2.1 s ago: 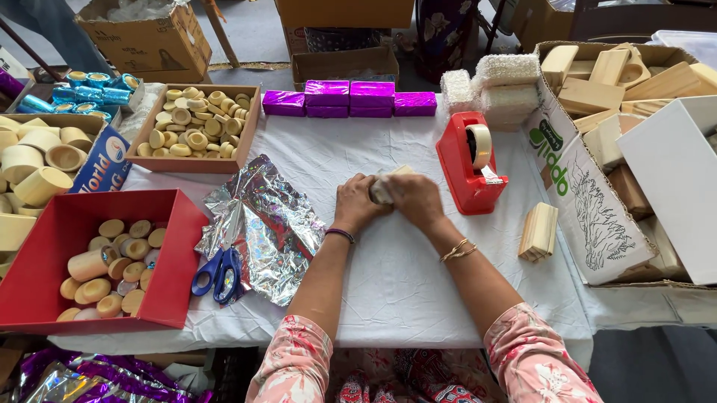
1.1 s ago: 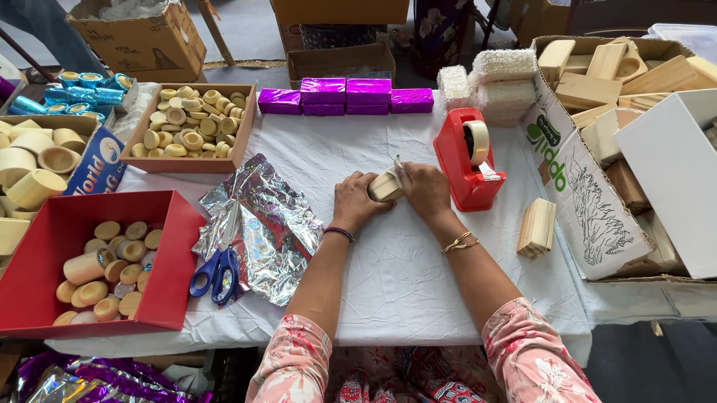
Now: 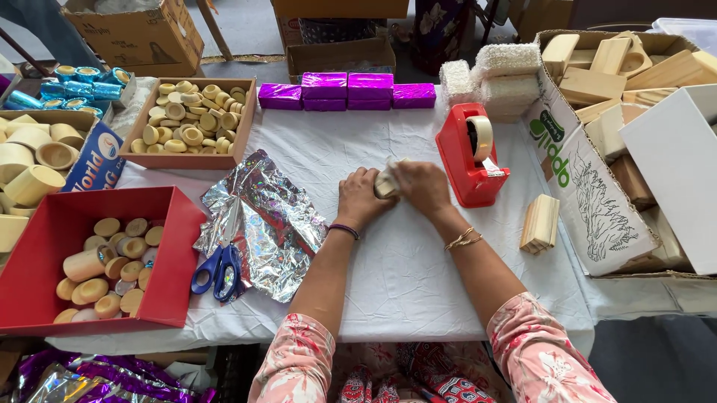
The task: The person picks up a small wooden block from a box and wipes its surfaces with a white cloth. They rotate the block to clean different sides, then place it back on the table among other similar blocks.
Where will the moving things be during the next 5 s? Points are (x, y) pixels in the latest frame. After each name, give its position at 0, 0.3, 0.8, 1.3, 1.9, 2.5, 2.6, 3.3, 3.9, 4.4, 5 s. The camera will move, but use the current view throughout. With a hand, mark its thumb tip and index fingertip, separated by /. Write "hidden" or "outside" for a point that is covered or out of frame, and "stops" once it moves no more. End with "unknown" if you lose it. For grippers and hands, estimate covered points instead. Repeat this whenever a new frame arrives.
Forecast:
small white cloth: (391, 172) (388, 183) (404, 169) (411, 160) (383, 178) (397, 168) (409, 161) (384, 179) (378, 181) (386, 177) (409, 161)
left hand: (396, 198)/(378, 177) (397, 199)/(380, 178) (399, 201)/(381, 179) (394, 191)/(386, 163) (392, 196)/(383, 179) (398, 197)/(379, 186) (400, 197)/(382, 183) (398, 196)/(381, 183) (389, 189)/(378, 183) (396, 197)/(381, 187) (399, 199)/(384, 184)
right hand: (390, 172)/(392, 169) (390, 177)/(392, 171) (396, 167)/(402, 169) (415, 157)/(416, 150) (390, 167)/(395, 173) (394, 164)/(402, 171) (407, 157)/(413, 165) (390, 168)/(399, 174) (376, 179)/(385, 183) (388, 172)/(395, 175) (408, 159)/(415, 164)

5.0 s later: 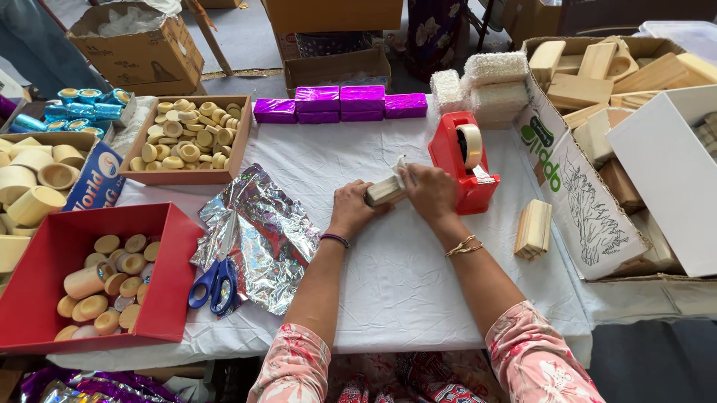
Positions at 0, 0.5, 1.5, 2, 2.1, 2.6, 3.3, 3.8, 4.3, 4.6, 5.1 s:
small white cloth: (401, 170) (391, 174) (366, 193) (370, 188) (387, 174) (384, 180) (375, 186) (373, 188) (394, 172) (377, 181) (400, 168)
left hand: (394, 208)/(379, 193) (392, 206)/(376, 193) (378, 198)/(371, 190) (382, 197)/(372, 186) (391, 204)/(375, 196) (393, 206)/(379, 196) (391, 202)/(376, 196) (388, 202)/(377, 189) (393, 205)/(378, 193) (390, 204)/(378, 182) (396, 209)/(385, 193)
right hand: (399, 168)/(407, 172) (390, 178)/(397, 164) (364, 199)/(361, 182) (370, 195)/(367, 175) (385, 181)/(386, 165) (385, 186)/(388, 178) (382, 186)/(379, 166) (373, 194)/(372, 178) (388, 179)/(390, 168) (379, 189)/(377, 174) (392, 178)/(396, 163)

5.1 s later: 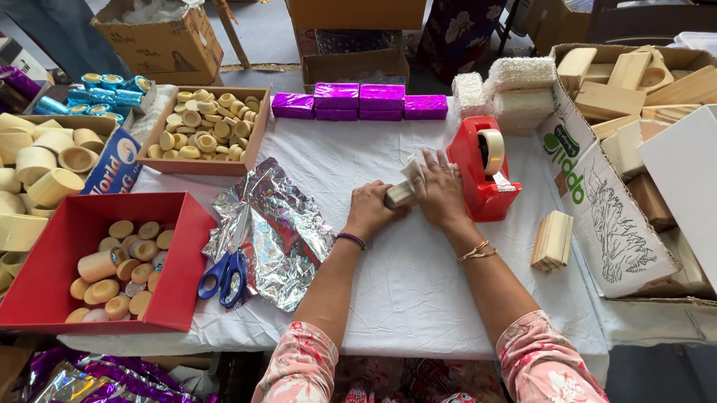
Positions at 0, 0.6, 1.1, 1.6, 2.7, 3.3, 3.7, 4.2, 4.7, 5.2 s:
small rectangular wooden block: (403, 191) (399, 184) (406, 183) (399, 187) (402, 185) (412, 186) (405, 178) (372, 161) (406, 180) (414, 185)
small white cloth: (414, 169) (384, 189) (422, 163) (398, 164) (406, 162) (418, 155) (408, 158) (390, 166) (443, 149) (415, 157)
left hand: (408, 211)/(397, 194) (399, 203)/(390, 191) (401, 206)/(390, 188) (378, 167)/(377, 149) (382, 168)/(382, 149) (398, 167)/(398, 144) (387, 158)/(385, 136) (348, 155)/(344, 144) (411, 184)/(409, 175) (405, 175)/(398, 161)
right hand: (406, 179)/(411, 163) (392, 192)/(391, 169) (423, 163)/(416, 172) (402, 171)/(404, 146) (405, 164)/(415, 138) (421, 155)/(424, 140) (410, 162)/(414, 146) (393, 168)/(393, 155) (452, 144)/(441, 130) (419, 156)/(428, 126)

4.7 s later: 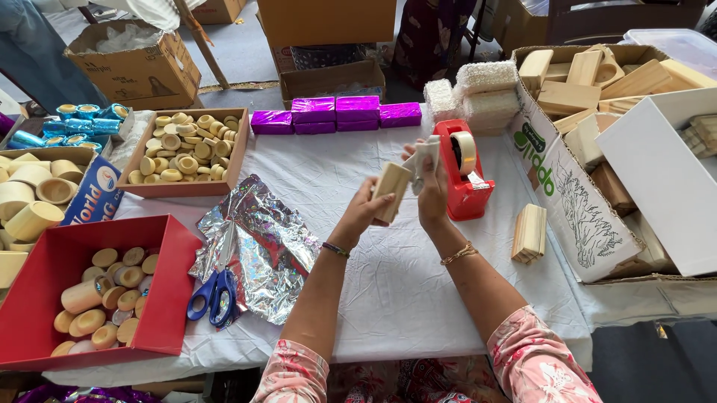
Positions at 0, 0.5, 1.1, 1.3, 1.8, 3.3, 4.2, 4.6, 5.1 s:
small rectangular wooden block: (390, 191) (398, 196) (397, 198) (378, 194) (346, 181) (367, 192) (386, 203) (332, 196) (349, 188)
small white cloth: (422, 160) (396, 169) (406, 168) (397, 168) (380, 190) (371, 183) (393, 175) (348, 205) (355, 189)
left hand: (395, 196)/(392, 186) (388, 187)/(381, 173) (398, 187)/(391, 166) (374, 181)/(363, 173) (341, 171)/(306, 164) (357, 175)/(364, 168) (377, 180)/(366, 166) (320, 164)/(311, 165) (334, 174)/(339, 162)
right hand: (431, 155)/(420, 141) (400, 168)/(407, 139) (409, 165)/(394, 166) (398, 168)/(387, 172) (383, 178)/(368, 178) (378, 179)/(370, 180) (388, 177)/(385, 171) (353, 199)/(354, 190) (363, 194)/(362, 164)

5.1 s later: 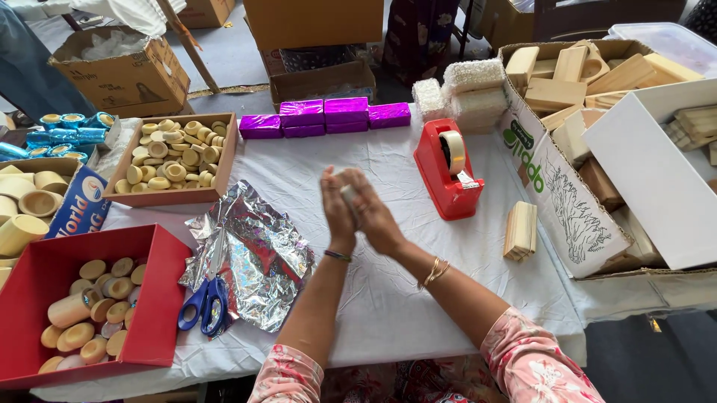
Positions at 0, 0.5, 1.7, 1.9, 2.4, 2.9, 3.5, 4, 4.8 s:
small rectangular wooden block: (343, 193) (356, 190) (337, 188) (354, 186) (338, 188) (359, 182) (369, 188) (369, 188) (353, 185)
small white cloth: (348, 194) (359, 189) (340, 217) (365, 202) (349, 210) (372, 181) (370, 184) (369, 208) (357, 209)
left hand: (327, 179)/(333, 167) (334, 176)/(344, 168) (313, 183)/(323, 175) (332, 181)/(342, 181) (313, 174)/(311, 160) (361, 180)/(363, 173) (372, 188)/(368, 169) (365, 188)/(362, 168) (333, 182)/(347, 162)
right hand: (357, 199)/(355, 168) (363, 192)/(367, 165) (359, 203)/(353, 177) (372, 194)/(369, 187) (353, 195)/(346, 169) (374, 183)/(378, 156) (370, 186)/(374, 152) (366, 191)/(367, 157) (361, 201)/(369, 164)

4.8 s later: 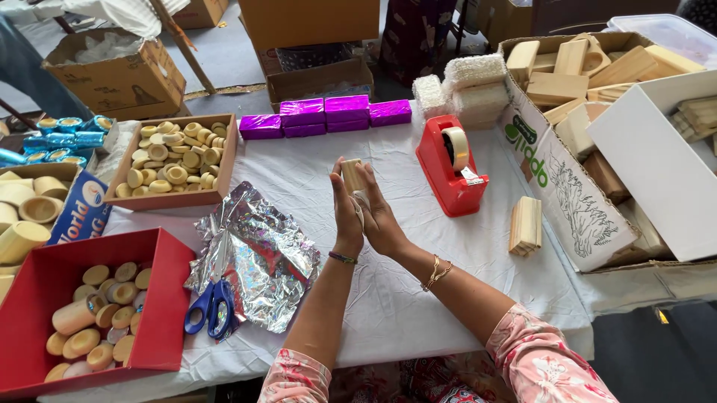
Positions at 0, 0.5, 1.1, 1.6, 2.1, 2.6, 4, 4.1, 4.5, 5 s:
small rectangular wooden block: (355, 182) (357, 182) (363, 178) (402, 191) (390, 188) (362, 185) (388, 197) (364, 187) (390, 193) (366, 186)
small white cloth: (360, 207) (364, 203) (368, 198) (404, 173) (390, 183) (360, 204) (382, 177) (367, 185) (399, 168) (371, 180)
left hand: (335, 180)/(349, 160) (338, 177)/(347, 159) (339, 174)/(350, 154) (422, 200)/(395, 169) (396, 203)/(385, 182) (341, 173)/(343, 159) (378, 185)/(372, 171) (349, 176)/(356, 163) (393, 187)/(380, 170) (358, 174)/(353, 163)
right hand: (364, 199)/(371, 162) (361, 194)/(376, 160) (363, 194)/(380, 157) (408, 162)/(393, 160) (393, 167)/(378, 162) (368, 194)/(367, 161) (390, 166)/(398, 145) (373, 186)/(379, 158) (392, 174)/(398, 147) (368, 187)/(378, 150)

